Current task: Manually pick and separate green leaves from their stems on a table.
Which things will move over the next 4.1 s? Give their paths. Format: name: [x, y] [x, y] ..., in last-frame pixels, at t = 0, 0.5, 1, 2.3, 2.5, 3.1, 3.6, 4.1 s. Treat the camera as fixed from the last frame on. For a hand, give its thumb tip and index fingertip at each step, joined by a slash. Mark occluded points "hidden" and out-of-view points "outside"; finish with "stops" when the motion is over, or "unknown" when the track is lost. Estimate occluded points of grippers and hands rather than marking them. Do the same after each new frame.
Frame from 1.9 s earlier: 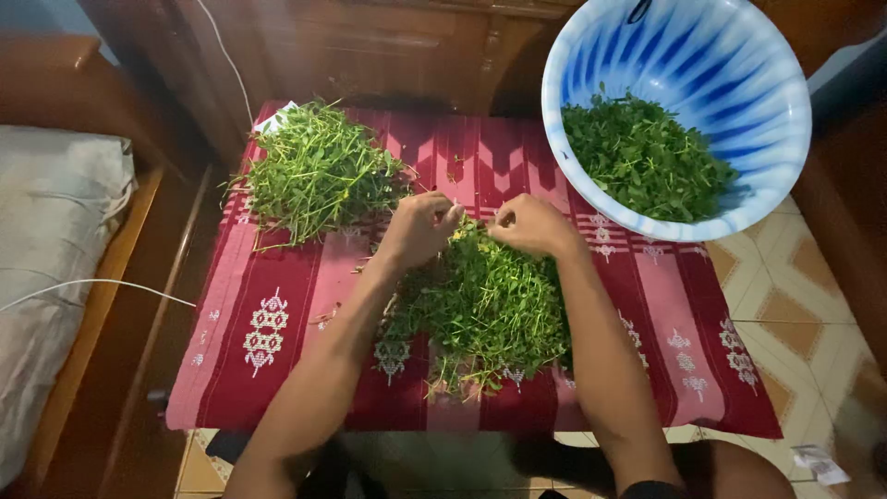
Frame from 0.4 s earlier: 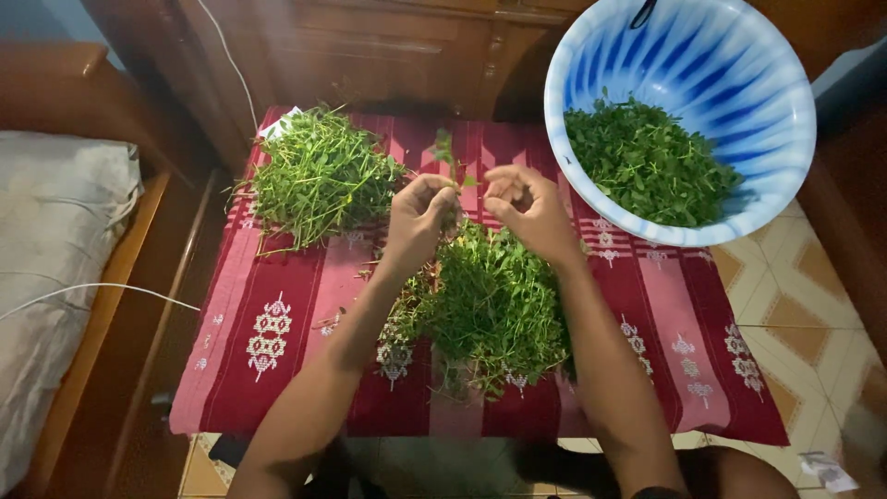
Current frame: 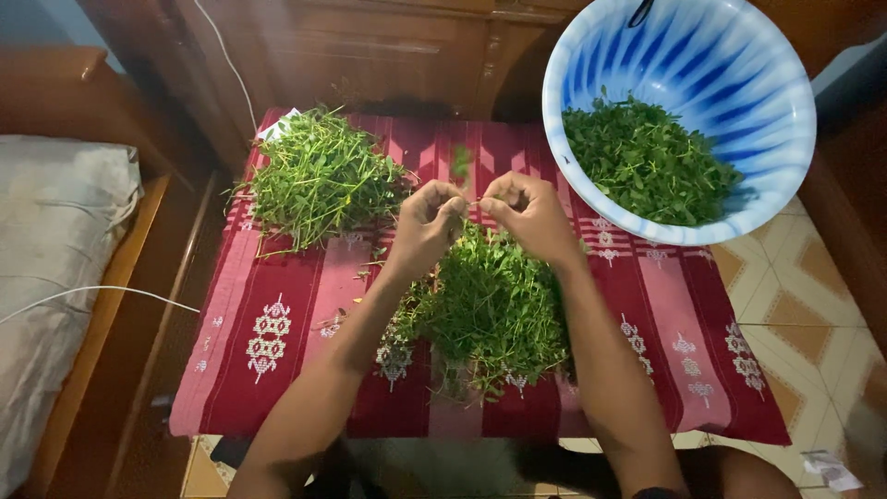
leafy green sprig: [462, 175] [450, 171] [489, 177] hidden hidden hidden hidden hidden
leafy green sprig: hidden hidden hidden hidden hidden [437, 230] [446, 183] [455, 174]
left hand: [460, 199]/[463, 205] [463, 205]/[464, 208] [464, 208]/[469, 211] [400, 169]/[409, 167] [403, 171]/[414, 172] [406, 175]/[417, 175] [295, 144]/[293, 131] [425, 184]/[438, 186]
right hand: [484, 204]/[487, 205] [477, 214]/[481, 209] [507, 186]/[500, 186] [584, 162]/[592, 149] [449, 236]/[454, 219] [439, 240]/[446, 243] [460, 216]/[466, 226] [458, 211]/[463, 221]

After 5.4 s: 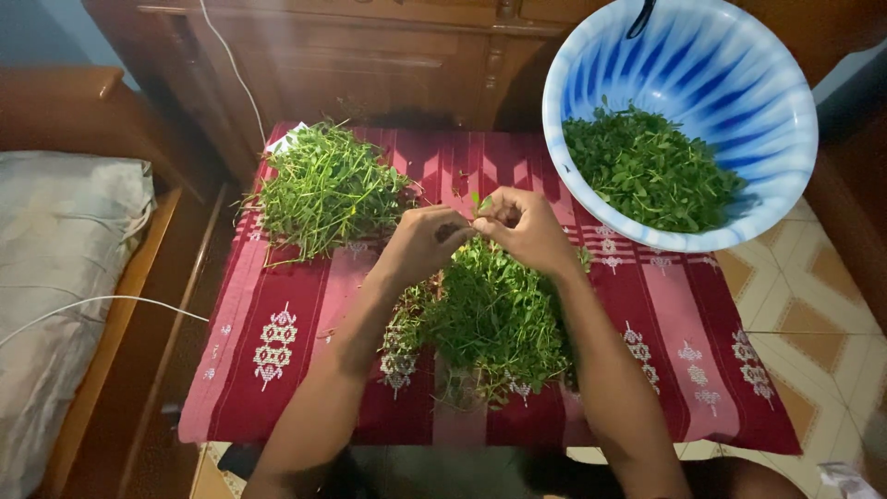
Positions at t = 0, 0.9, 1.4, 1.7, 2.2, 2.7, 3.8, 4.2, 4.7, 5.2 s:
leafy green sprig: [478, 208] [667, 181] hidden hidden hidden hidden hidden hidden hidden hidden
leafy green sprig: hidden hidden hidden hidden [497, 211] [499, 204] [497, 210] [536, 180] hidden hidden
left hand: [472, 232]/[471, 227] [335, 175]/[318, 173] [373, 165]/[377, 166] [422, 189]/[431, 196] [483, 237]/[488, 240] [474, 228]/[479, 234] [477, 251]/[484, 254] [463, 223]/[471, 227] [406, 204]/[403, 201] [405, 202]/[401, 206]
right hand: [480, 222]/[487, 223] [650, 181]/[663, 199] [473, 232]/[479, 236] [471, 265]/[474, 268] [496, 202]/[500, 217] [502, 204]/[505, 214] [493, 220]/[498, 225] [514, 195]/[511, 206] [487, 233]/[476, 229] [463, 241]/[463, 242]

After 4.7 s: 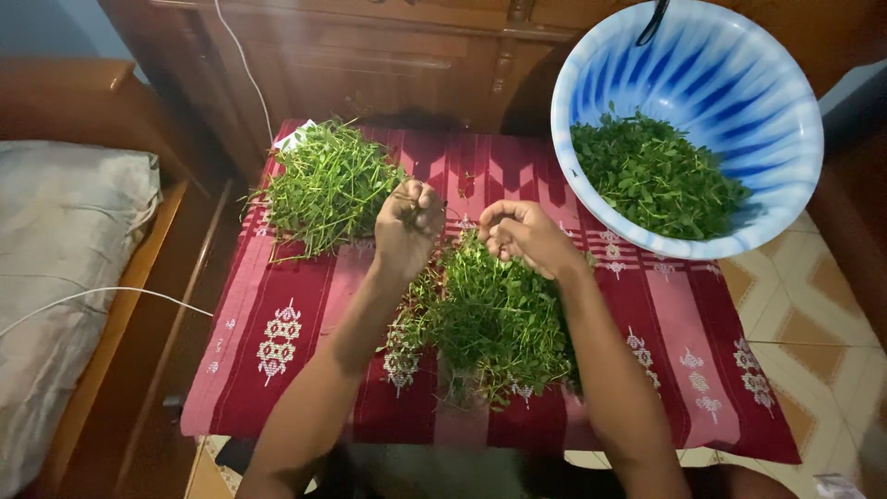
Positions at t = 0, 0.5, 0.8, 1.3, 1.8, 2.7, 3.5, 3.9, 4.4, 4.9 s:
leafy green sprig: hidden [462, 234] [475, 222] [462, 237] [459, 229] hidden hidden hidden hidden hidden
left hand: [413, 200]/[410, 198] [412, 198]/[408, 202] [412, 198]/[407, 202] [405, 195]/[402, 198] [416, 208]/[418, 207] [351, 168]/[356, 156] [401, 179]/[419, 173] [463, 210]/[475, 230] [476, 220]/[484, 228] [478, 225]/[487, 232]
right hand: [494, 231]/[482, 227] [470, 239]/[469, 240] [487, 220]/[488, 222] [477, 232]/[469, 233] [440, 241]/[456, 255] [649, 159]/[677, 157] [449, 281]/[472, 263] [502, 219]/[504, 228] [508, 218]/[505, 206] [510, 214]/[512, 222]

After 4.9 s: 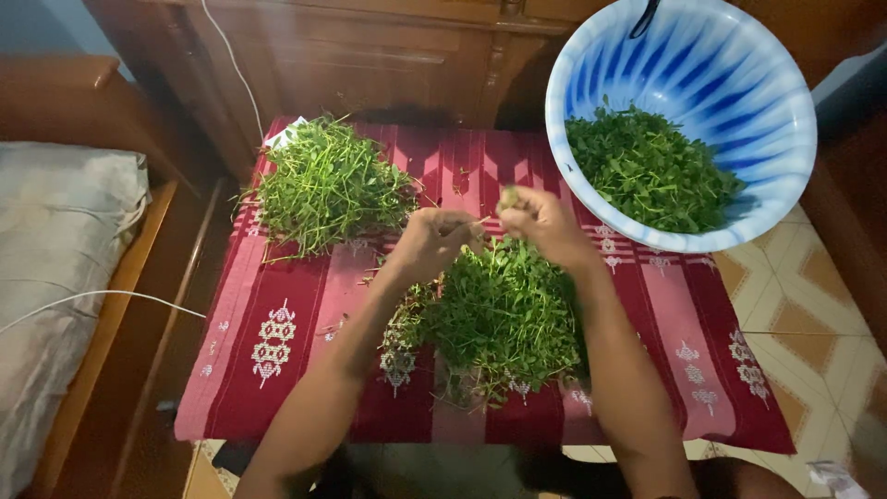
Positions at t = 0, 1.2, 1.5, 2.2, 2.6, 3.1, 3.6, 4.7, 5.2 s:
leafy green sprig: hidden hidden [458, 208] [487, 212] [536, 185] hidden hidden hidden hidden
left hand: [471, 225]/[480, 232] [357, 156]/[369, 166] [418, 185]/[444, 197] [471, 234]/[484, 234] [452, 229]/[470, 229] [347, 160]/[310, 139] [382, 162]/[389, 177] [486, 238]/[483, 227] [473, 219]/[478, 231]
right hand: [503, 214]/[506, 222] [463, 283]/[442, 274] [489, 232]/[466, 215] [484, 230]/[482, 211] [522, 194]/[521, 200] [674, 170]/[682, 164] [572, 178]/[569, 161] [492, 207]/[489, 209] [499, 218]/[496, 204]

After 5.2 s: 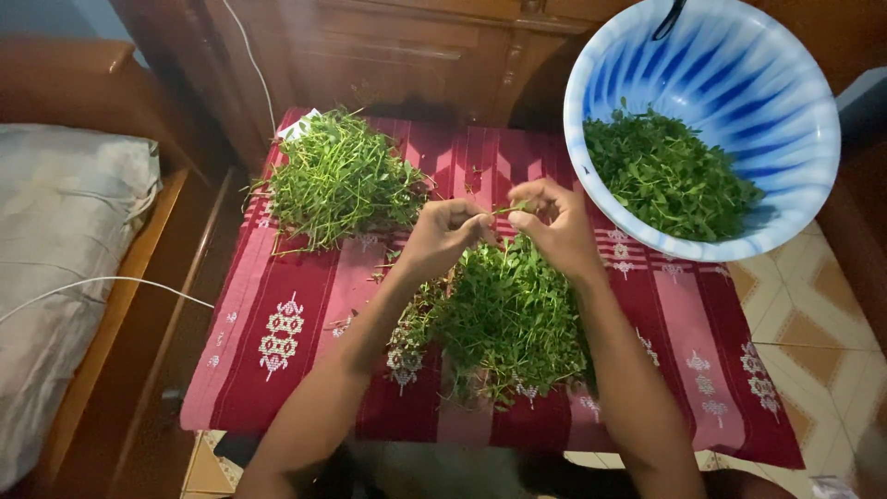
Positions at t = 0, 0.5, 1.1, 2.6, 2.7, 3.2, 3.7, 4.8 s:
leafy green sprig: [510, 209] [530, 217] hidden hidden hidden hidden hidden hidden
leafy green sprig: hidden hidden hidden [474, 184] [477, 186] [495, 215] [506, 222] hidden
left hand: [488, 216]/[493, 228] [482, 221]/[487, 230] [332, 142]/[316, 125] [476, 204]/[485, 205] [476, 204]/[485, 206] [483, 233]/[491, 232] [484, 237]/[487, 236] [354, 151]/[354, 155]
right hand: [515, 215]/[513, 201] [519, 218]/[521, 225] [696, 177]/[708, 168] [493, 210]/[494, 220] [494, 211]/[492, 217] [494, 231]/[501, 220] [492, 231]/[497, 228] [666, 182]/[684, 169]

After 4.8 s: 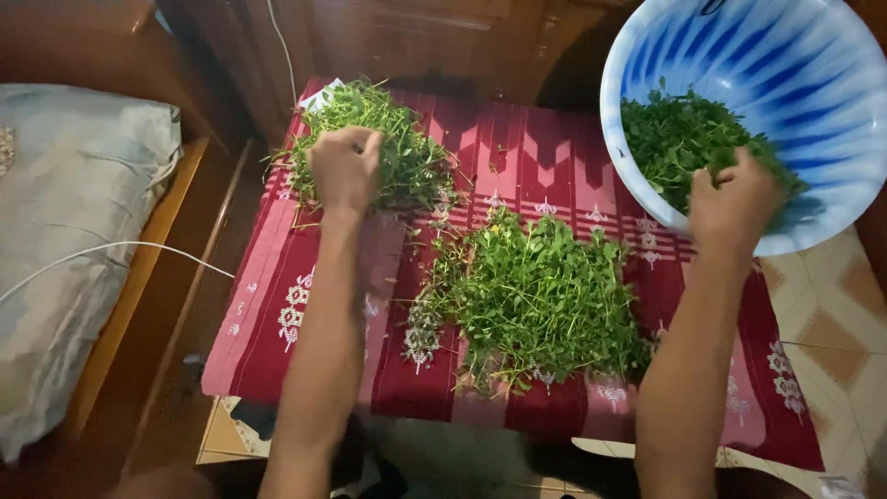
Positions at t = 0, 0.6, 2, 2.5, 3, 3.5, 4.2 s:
leafy green sprig: hidden hidden [510, 215] [573, 193] hidden hidden hidden
left hand: [376, 130]/[376, 134] [385, 125]/[389, 112] [508, 216]/[512, 224] [483, 198]/[491, 205] [356, 129]/[345, 130] [396, 126]/[394, 148] [479, 212]/[485, 215]
right hand: [701, 174]/[722, 161] [434, 284]/[431, 286] [519, 213]/[519, 208] [553, 199]/[555, 204] [715, 175]/[732, 164] [434, 274]/[438, 277] [507, 226]/[505, 220]

